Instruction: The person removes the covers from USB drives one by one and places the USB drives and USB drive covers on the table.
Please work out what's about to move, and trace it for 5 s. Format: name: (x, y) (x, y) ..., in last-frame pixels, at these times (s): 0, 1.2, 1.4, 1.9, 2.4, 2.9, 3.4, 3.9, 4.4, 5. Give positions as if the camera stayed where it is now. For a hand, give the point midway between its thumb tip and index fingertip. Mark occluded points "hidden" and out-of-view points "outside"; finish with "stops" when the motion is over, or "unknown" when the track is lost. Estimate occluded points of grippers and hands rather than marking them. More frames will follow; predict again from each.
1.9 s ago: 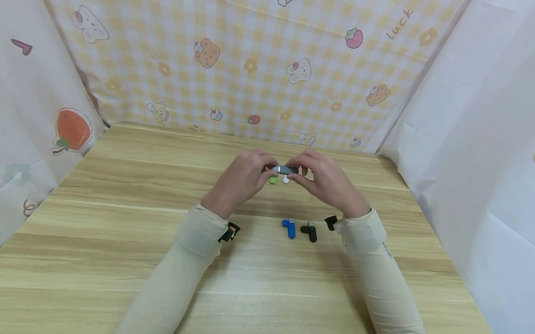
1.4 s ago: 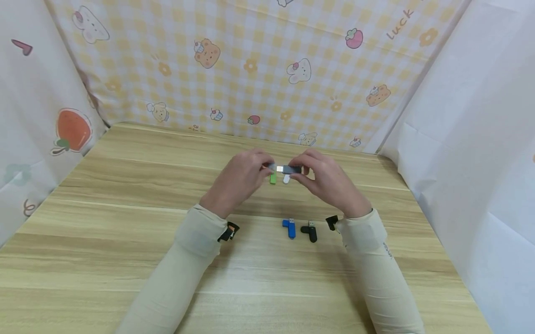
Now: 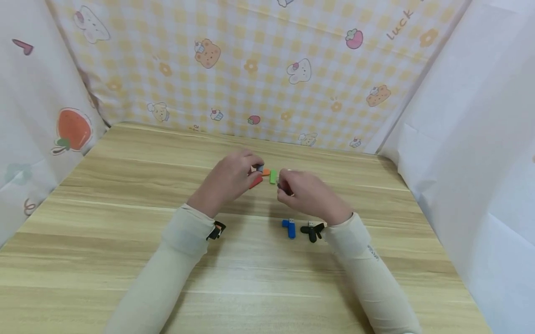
gray USB drive: (284, 187) hidden hidden hidden (272, 227) stops
gray USB cap: (259, 169) (261, 171) (262, 171) (262, 173) (260, 176) hidden hidden hidden (265, 220) (265, 220)
left hand: (259, 171) (262, 174) (263, 175) (263, 177) (261, 182) (256, 206) (256, 220) (260, 221) (265, 210) (247, 191)
right hand: (281, 193) (266, 228) (268, 230) (268, 230) (278, 211) (287, 201) stops

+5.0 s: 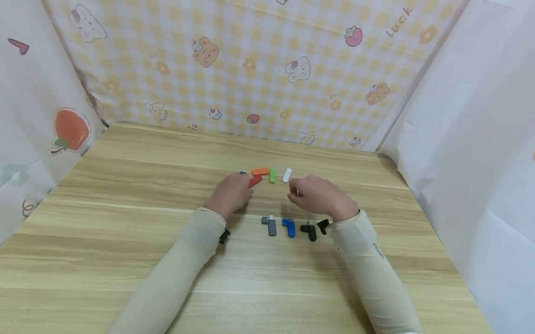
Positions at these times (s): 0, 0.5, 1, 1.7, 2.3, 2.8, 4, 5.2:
red USB drive: (255, 181) (255, 181) (257, 180) (257, 184) (262, 181) (271, 177) (279, 176) (279, 176)
left hand: (246, 190) (251, 187) (251, 186) (245, 189) (247, 186) (257, 180) (266, 179) (266, 181)
right hand: (289, 200) (288, 201) (288, 201) (289, 200) (287, 194) (282, 175) (277, 179) (276, 180)

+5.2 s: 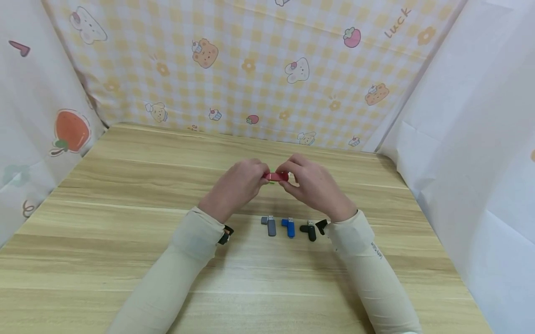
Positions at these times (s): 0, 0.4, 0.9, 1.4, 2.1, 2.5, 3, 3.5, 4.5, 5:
red USB drive: (278, 176) (279, 175) (279, 176) (279, 176) (279, 176) (284, 175) (292, 167) (273, 182) (248, 225) (245, 228)
red USB cap: (267, 176) (267, 174) (267, 175) (267, 175) (267, 175) (260, 173) (240, 162) stops
left hand: (265, 181) (265, 180) (265, 181) (266, 180) (266, 180) (258, 177) (240, 167) stops
right hand: (275, 180) (276, 179) (276, 181) (276, 180) (277, 181) (283, 178) (291, 170) (269, 187) (246, 225) (236, 235)

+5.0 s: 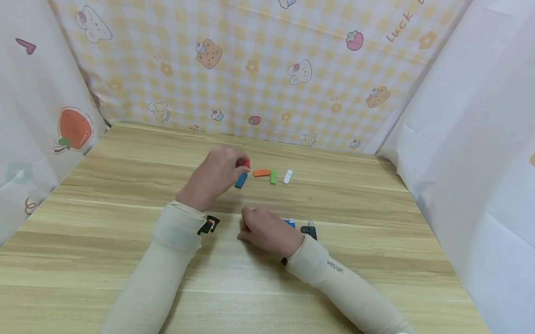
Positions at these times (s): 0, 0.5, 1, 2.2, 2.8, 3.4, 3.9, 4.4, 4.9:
red USB cap: (246, 164) (246, 166) (242, 191) hidden hidden (247, 218) stops
white USB drive: hidden hidden hidden (289, 173) (289, 173) (289, 173) (288, 174) (292, 177) (301, 185)
left hand: (244, 169) (244, 171) (237, 197) (242, 216) (243, 215) (246, 196) (242, 188) stops
right hand: (238, 234) (238, 233) (244, 230) (269, 197) (282, 187) (291, 175) (286, 183) (287, 185) (302, 189)

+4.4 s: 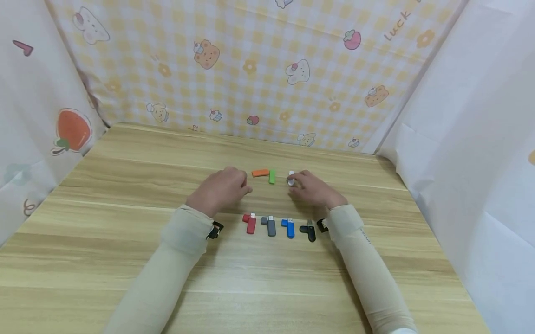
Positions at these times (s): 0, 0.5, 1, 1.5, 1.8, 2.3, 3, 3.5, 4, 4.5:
white USB drive: (291, 176) (300, 184) (299, 184) (288, 174) (281, 172) stops
white USB cap: (291, 184) (295, 182) (293, 181) (280, 171) (271, 171) stops
left hand: (243, 193) (242, 192) (243, 190) (253, 176) (262, 175) (266, 176) stops
right hand: (285, 185) (300, 189) (299, 185) (287, 173) (279, 173) (274, 173) stops

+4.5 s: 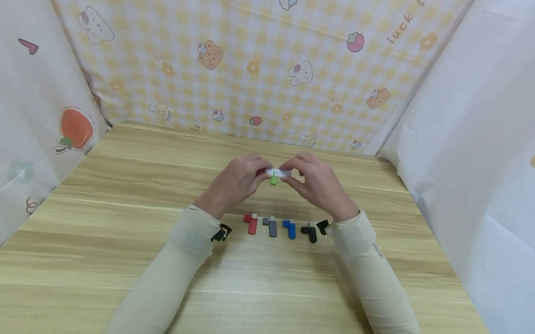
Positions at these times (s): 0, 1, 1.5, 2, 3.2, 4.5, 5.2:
white USB drive: (283, 173) (284, 172) (291, 171) (316, 166) (311, 198) (310, 208) (311, 211)
white USB cap: (271, 172) (271, 172) (261, 166) (234, 155) (256, 172) (281, 194) (299, 201)
left hand: (269, 174) (270, 173) (255, 165) (232, 157) (256, 175) (279, 199) (296, 203)
right hand: (278, 176) (281, 176) (295, 172) (314, 168) (312, 204) (311, 218) (314, 202)

